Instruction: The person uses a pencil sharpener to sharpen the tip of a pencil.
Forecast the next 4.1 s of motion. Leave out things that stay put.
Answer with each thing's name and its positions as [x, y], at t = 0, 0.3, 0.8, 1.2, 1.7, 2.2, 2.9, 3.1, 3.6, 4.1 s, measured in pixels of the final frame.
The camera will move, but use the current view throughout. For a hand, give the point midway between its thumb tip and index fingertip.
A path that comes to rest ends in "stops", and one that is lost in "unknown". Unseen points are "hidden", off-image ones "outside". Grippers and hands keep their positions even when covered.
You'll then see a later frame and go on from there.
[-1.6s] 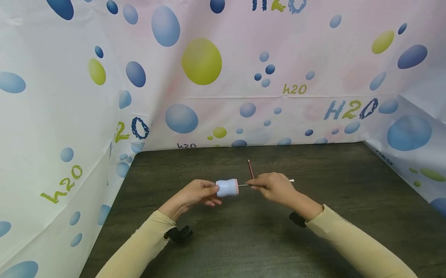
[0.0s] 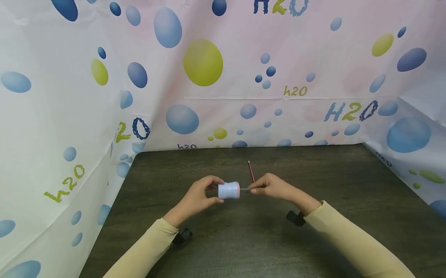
left hand: [223, 194] [220, 181] [221, 192] [222, 193] [220, 193] [224, 194] [220, 195] [219, 193] [221, 191] [220, 189]

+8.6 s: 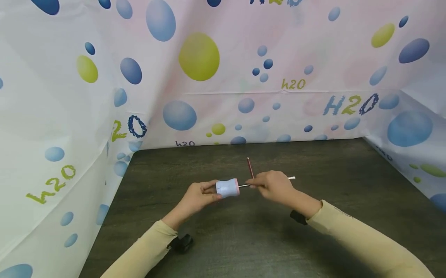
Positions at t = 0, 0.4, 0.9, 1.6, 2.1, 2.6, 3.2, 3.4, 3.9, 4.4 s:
light blue pencil sharpener with pink top: [227, 188] [225, 187] [226, 191] [226, 181] [226, 187] [222, 183] [217, 178] [216, 177] [211, 179] [206, 178]
left hand: [221, 190] [220, 188] [220, 192] [215, 179] [221, 188] unknown
right hand: [248, 186] [246, 187] [249, 182] [245, 183] [246, 189] [262, 184] [256, 185] [256, 187] [256, 187] [253, 183]

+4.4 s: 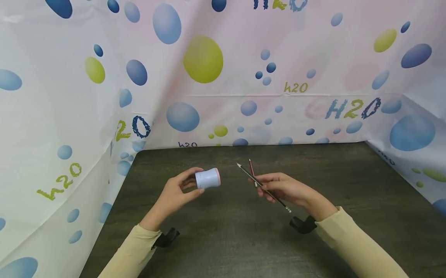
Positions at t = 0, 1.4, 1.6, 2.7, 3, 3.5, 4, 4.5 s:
light blue pencil sharpener with pink top: [208, 178] [197, 176] stops
long dark striped pencil: [263, 188] [238, 164] [235, 163] [227, 169] [227, 172] stops
left hand: [202, 180] [191, 178] stops
right hand: [254, 184] [234, 157] [231, 157] [225, 164] [226, 167] stops

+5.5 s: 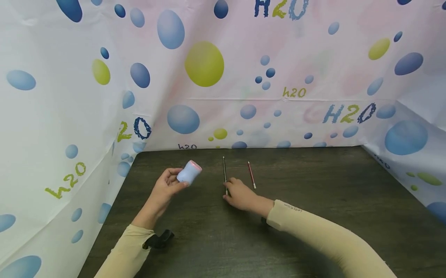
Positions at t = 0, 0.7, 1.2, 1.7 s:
light blue pencil sharpener with pink top: [189, 173] [187, 164] [184, 155] [191, 155]
left hand: [184, 176] [184, 167] [184, 158] [191, 157]
right hand: [223, 191] [223, 201] stops

